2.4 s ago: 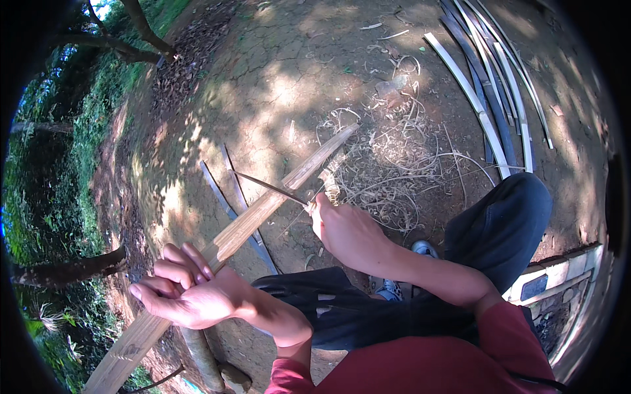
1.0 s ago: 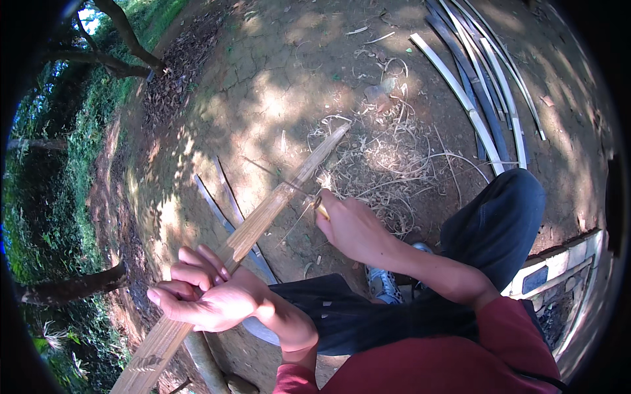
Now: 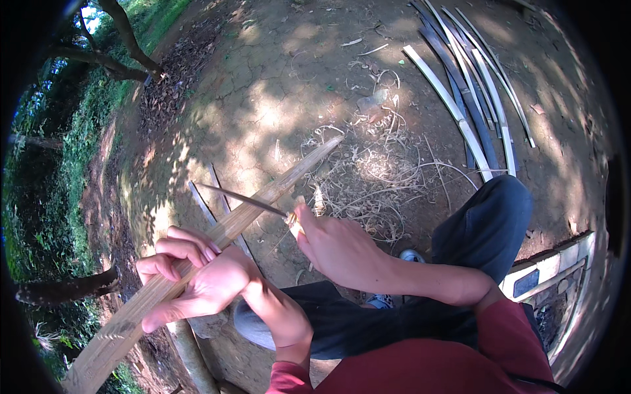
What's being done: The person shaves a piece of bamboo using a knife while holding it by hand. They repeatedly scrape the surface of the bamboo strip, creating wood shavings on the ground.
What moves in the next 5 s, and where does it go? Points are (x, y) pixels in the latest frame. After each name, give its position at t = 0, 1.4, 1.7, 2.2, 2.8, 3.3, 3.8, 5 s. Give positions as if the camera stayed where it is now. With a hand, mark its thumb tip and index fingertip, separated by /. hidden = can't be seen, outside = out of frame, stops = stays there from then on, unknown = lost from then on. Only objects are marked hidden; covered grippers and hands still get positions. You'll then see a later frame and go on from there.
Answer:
wide tan bamboo strip: (216, 239) (174, 293) (184, 292) (186, 282) (205, 262) (214, 255) (210, 263) (211, 261)
knife with yellow handle: (264, 207) (284, 193) (283, 206) (274, 201) (277, 200) (292, 186) (277, 206) (296, 181)
left hand: (147, 336)/(173, 271) (164, 343)/(189, 278) (168, 352)/(190, 282) (163, 343)/(186, 284) (161, 345)/(183, 291) (167, 344)/(189, 288) (166, 347)/(191, 290) (168, 355)/(191, 293)
right hand: (304, 234)/(307, 210) (310, 220)/(317, 205) (312, 223)/(320, 211) (307, 227)/(311, 210) (307, 218)/(312, 206) (316, 215)/(319, 202) (314, 213)/(318, 199) (328, 201)/(333, 193)

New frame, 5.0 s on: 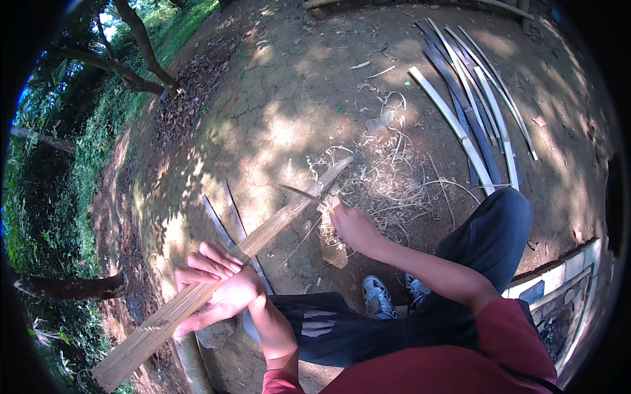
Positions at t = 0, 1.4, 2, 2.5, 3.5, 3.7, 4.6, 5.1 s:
wide tan bamboo strip: (233, 257) (233, 266) (233, 267) (232, 274) (232, 270) (231, 272) (236, 269) (237, 263)
knife with yellow handle: (310, 196) (293, 216) (305, 202) (291, 217) (295, 222) (304, 210) (304, 205) (299, 207)
left hand: (181, 341)/(212, 284) (168, 347)/(198, 297) (171, 351)/(202, 301) (174, 356)/(203, 307) (165, 362)/(196, 310) (165, 365)/(195, 312) (168, 359)/(196, 309) (164, 356)/(192, 308)
right hand: (339, 215)/(344, 208) (329, 237)/(326, 222) (334, 228)/(331, 217) (332, 230)/(331, 219) (322, 239)/(330, 230) (325, 231)/(330, 223) (325, 229)/(327, 215) (326, 227)/(328, 214)

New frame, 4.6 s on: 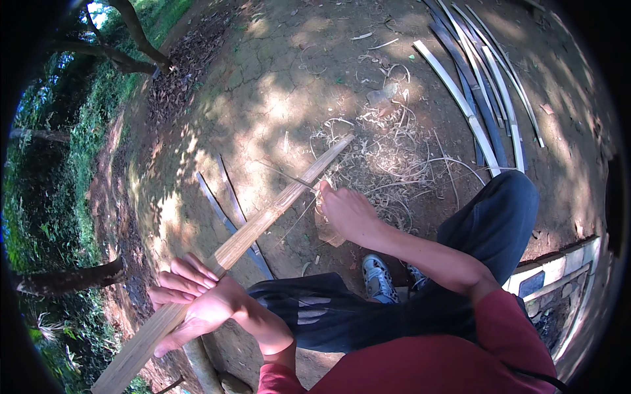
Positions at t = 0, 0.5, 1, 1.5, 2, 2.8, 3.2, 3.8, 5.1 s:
wide tan bamboo strip: (225, 257) (226, 250) (225, 252) (225, 239) (221, 244) (231, 257) stops
knife with yellow handle: (301, 181) (296, 183) (297, 187) (308, 174) (290, 190) (309, 191) (306, 193) (309, 191) (309, 196)
left hand: (158, 360)/(183, 305) (155, 356)/(179, 303) (153, 356)/(177, 304) (147, 343)/(171, 294) (143, 339)/(169, 291) (138, 358)/(167, 316) (143, 368)/(170, 324) (139, 359)/(165, 315) (139, 360)/(164, 319)
right hand: (324, 208)/(326, 192) (325, 205)/(327, 190) (326, 206)/(327, 193) (333, 192)/(332, 180) (328, 197)/(327, 191) (326, 219)/(330, 205) (326, 214)/(331, 203) (329, 208)/(335, 201) (329, 217)/(337, 207)

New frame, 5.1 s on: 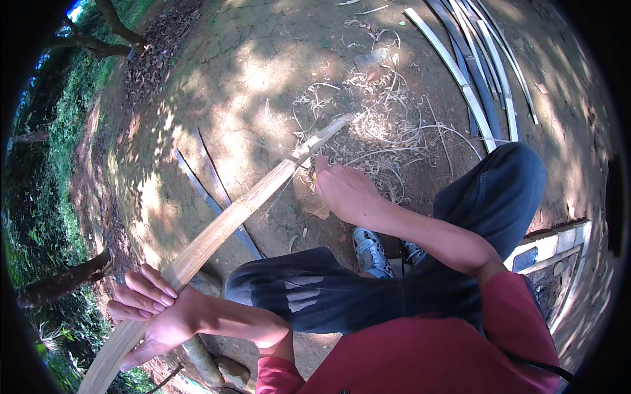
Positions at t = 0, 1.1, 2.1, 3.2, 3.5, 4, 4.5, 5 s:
wide tan bamboo strip: (209, 240) (210, 242) (213, 239) (198, 233) (195, 235) (189, 237) (206, 240) (205, 249)
knife with yellow handle: (298, 163) (288, 178) (281, 191) (288, 176) (331, 142) (300, 150) (291, 166) (310, 151)
left hand: (123, 369)/(142, 319) (125, 372)/(144, 320) (124, 374)/(144, 323) (110, 351)/(132, 301) (107, 343)/(132, 296) (109, 344)/(132, 297) (119, 364)/(143, 312) (126, 369)/(148, 318)
right hand: (321, 185)/(329, 174) (326, 191)/(333, 184) (321, 206)/(329, 192) (324, 191)/(328, 179) (347, 162)/(352, 155) (327, 175)/(332, 164) (325, 191)/(327, 175) (336, 182)/(338, 173)

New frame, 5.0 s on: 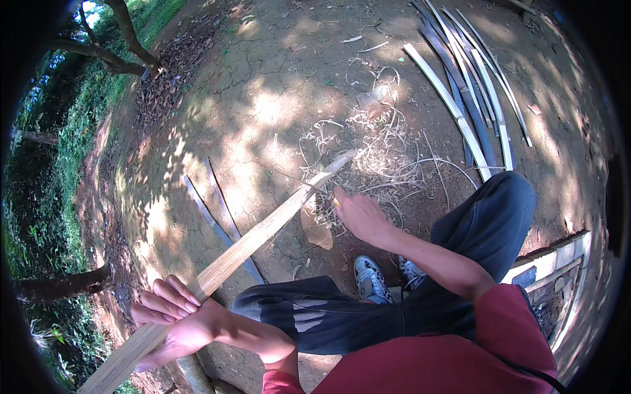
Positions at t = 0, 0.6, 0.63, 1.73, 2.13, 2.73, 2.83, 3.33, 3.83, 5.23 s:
wide tan bamboo strip: (222, 268) (223, 268) (223, 270) (223, 253) (225, 251) (215, 256) (216, 256) (218, 252) (214, 249) (170, 246)
knife with yellow handle: (314, 187) (296, 201) (310, 189) (341, 177) (340, 174) (335, 174) (333, 176) (331, 180) (328, 187) (291, 202)
left hand: (137, 369)/(165, 324) (141, 371)/(170, 325) (141, 371)/(169, 325) (129, 358)/(158, 312) (126, 356)/(158, 313) (127, 357)/(156, 312) (127, 356)/(156, 311) (122, 346)/(152, 307) (119, 340)/(148, 300) (67, 328)/(105, 270)
right hand: (337, 215)/(339, 207) (333, 219)/(334, 207) (337, 212)/(338, 201) (352, 197)/(357, 190) (350, 196)/(355, 190) (351, 191)/(355, 187) (349, 192)/(352, 188) (352, 201)/(351, 195) (350, 204)/(350, 200) (325, 221)/(331, 213)

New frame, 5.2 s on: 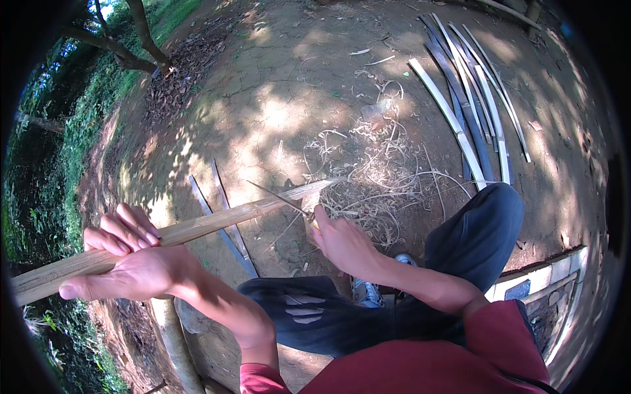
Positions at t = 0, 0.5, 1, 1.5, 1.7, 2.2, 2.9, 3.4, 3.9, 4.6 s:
wide tan bamboo strip: (182, 232) (210, 217) (208, 218) (209, 225) (200, 216) (212, 212) (218, 216) (215, 211) (208, 218) (215, 250)
knife with yellow handle: (293, 205) (317, 191) (317, 188) (346, 188) (331, 184) (338, 186) (300, 198) (301, 190) (300, 198) (322, 195)
left hand: (71, 302)/(118, 249) (59, 300)/(113, 254) (66, 298)/(110, 255) (62, 305)/(113, 261) (55, 290)/(109, 250) (56, 281)/(107, 252) (55, 290)/(106, 256) (53, 296)/(111, 250) (61, 304)/(112, 260) (91, 339)/(133, 303)
right hand: (324, 225)/(330, 217) (332, 213)/(339, 207) (333, 207)/(339, 200) (352, 203)/(357, 199) (340, 200)/(344, 194) (341, 204)/(347, 197) (323, 219)/(328, 210) (329, 210)/(334, 202) (320, 219)/(327, 211) (333, 216)/(338, 210)

